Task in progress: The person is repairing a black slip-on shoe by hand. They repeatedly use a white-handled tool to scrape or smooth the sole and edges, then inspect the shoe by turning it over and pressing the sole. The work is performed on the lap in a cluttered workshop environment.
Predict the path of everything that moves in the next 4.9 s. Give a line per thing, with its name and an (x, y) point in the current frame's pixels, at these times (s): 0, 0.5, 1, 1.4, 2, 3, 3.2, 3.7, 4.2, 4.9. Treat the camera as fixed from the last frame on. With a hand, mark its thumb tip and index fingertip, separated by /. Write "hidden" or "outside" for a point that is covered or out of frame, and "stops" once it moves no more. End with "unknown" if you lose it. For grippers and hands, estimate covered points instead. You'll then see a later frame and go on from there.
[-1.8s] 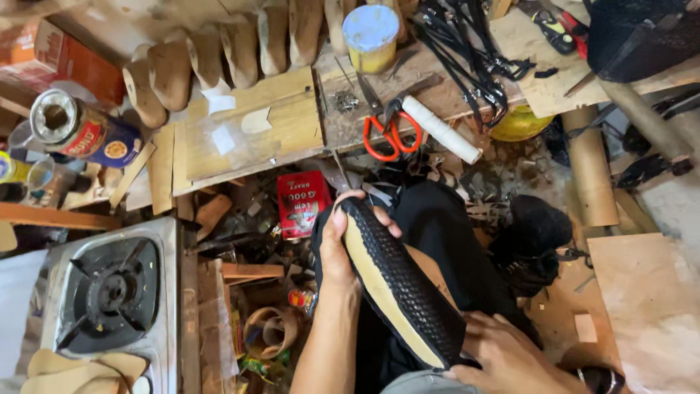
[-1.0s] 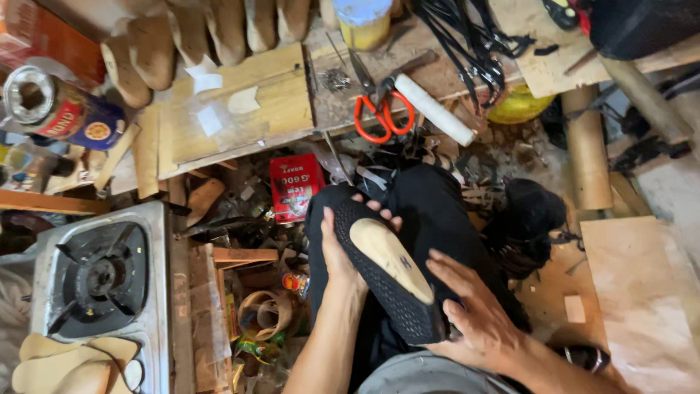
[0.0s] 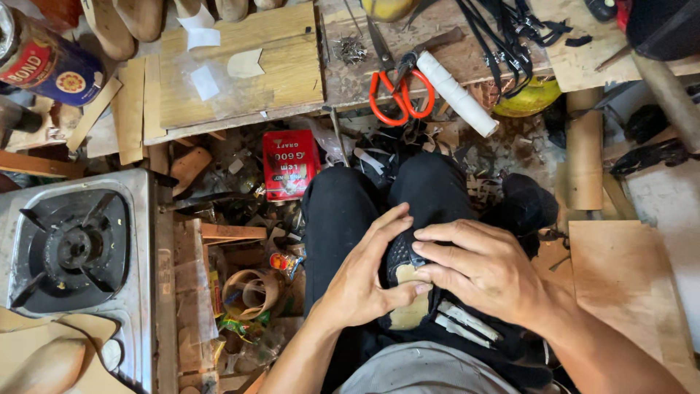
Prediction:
black woven slip-on shoe on a wooden last: (407, 282) (407, 280) (400, 278) (392, 274) (371, 263) (424, 282) (422, 306) (420, 297) (373, 229) (391, 209)
white-handled lasting pliers: (462, 322) (462, 322) (462, 322) (462, 322) (444, 301) (466, 290) (467, 326) (465, 316) (478, 283) (399, 253)
left hand: (422, 290)/(409, 222) (423, 283)/(409, 220) (414, 279)/(403, 224) (395, 262)/(385, 209) (366, 236)/(351, 196) (423, 288)/(421, 230) (408, 287)/(421, 269) (425, 318)/(420, 253) (343, 245)/(322, 213) (366, 244)/(369, 215)
right hand: (423, 275)/(420, 248) (425, 245)/(428, 238) (421, 272)/(411, 238) (412, 267)/(409, 231) (462, 316)/(459, 287) (455, 301)/(456, 308) (461, 339)/(456, 323) (452, 321)/(450, 310) (464, 294)/(448, 269) (401, 264)/(396, 234)

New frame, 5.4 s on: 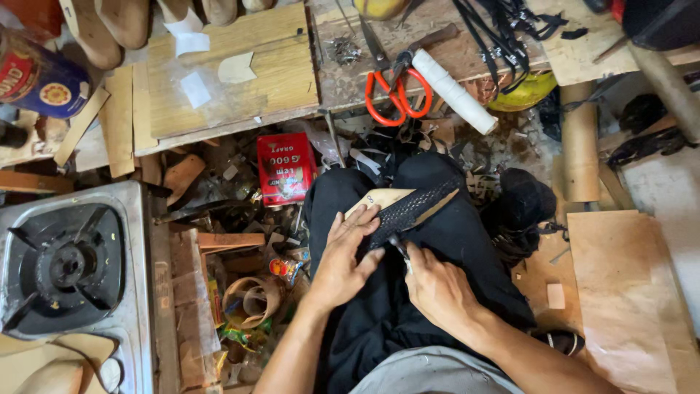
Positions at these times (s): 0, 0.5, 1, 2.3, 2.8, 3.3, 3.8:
black woven slip-on shoe on a wooden last: (400, 212) (402, 210) (404, 207) (407, 207) (385, 206) (390, 204) (399, 209)
white-handled lasting pliers: (406, 257) (449, 262) (430, 247) (449, 226) (421, 226) (409, 228) (451, 227)
left hand: (376, 250)/(378, 221) (379, 233)/(384, 195) (382, 236)/(388, 198) (399, 214)/(398, 176) (341, 235)/(344, 207) (340, 236)/(343, 207) (395, 236)/(390, 192)
right hand: (411, 270)/(411, 245) (432, 263)/(429, 245) (431, 252)/(415, 244) (433, 228)/(438, 229) (419, 240)/(423, 237) (409, 233)/(420, 232) (444, 225)/(439, 228)

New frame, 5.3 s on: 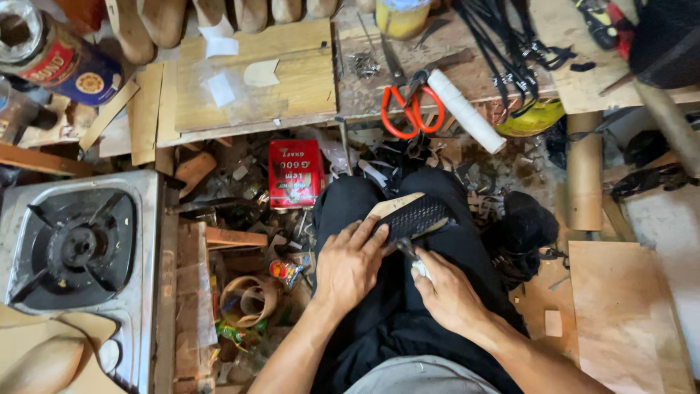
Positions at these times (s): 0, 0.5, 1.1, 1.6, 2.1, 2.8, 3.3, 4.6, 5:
white-handled lasting pliers: (417, 264) (414, 256) (436, 258) (439, 235) (457, 242) (398, 286) (408, 271) (411, 250) (419, 246)
left hand: (380, 252)/(383, 227) (384, 243)/(386, 219) (406, 239)/(410, 209) (404, 222)/(404, 196) (398, 223)/(400, 193) (366, 265)/(368, 235) (366, 259)/(368, 233) (390, 236)/(393, 210) (379, 240)/(392, 209)
right hand: (416, 271)/(413, 247) (422, 272)/(420, 252) (434, 262)/(426, 248) (444, 254)/(441, 226) (437, 237)/(437, 228) (402, 291)/(387, 283) (405, 279)/(404, 273) (420, 263)/(421, 256) (416, 252)/(426, 253)

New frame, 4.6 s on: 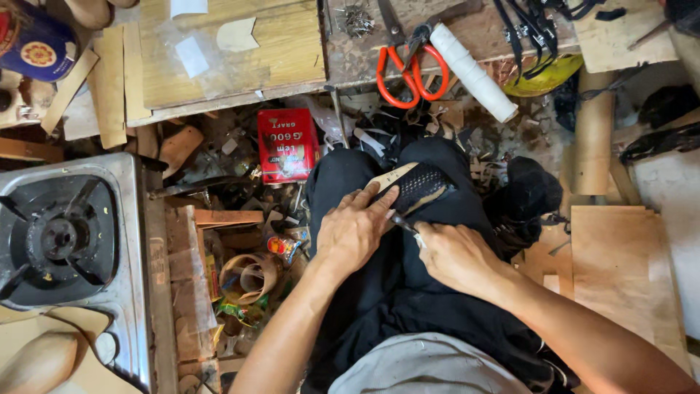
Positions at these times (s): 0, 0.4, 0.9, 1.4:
white-handled lasting pliers: (413, 233) (422, 229) (451, 247) (403, 248)
left hand: (390, 219)/(393, 191) (379, 224)/(391, 190) (367, 248)/(371, 196) (365, 243)/(371, 194)
right hand: (423, 247)/(424, 239) (419, 236)/(430, 236) (433, 244)/(431, 234) (403, 253)/(413, 254)

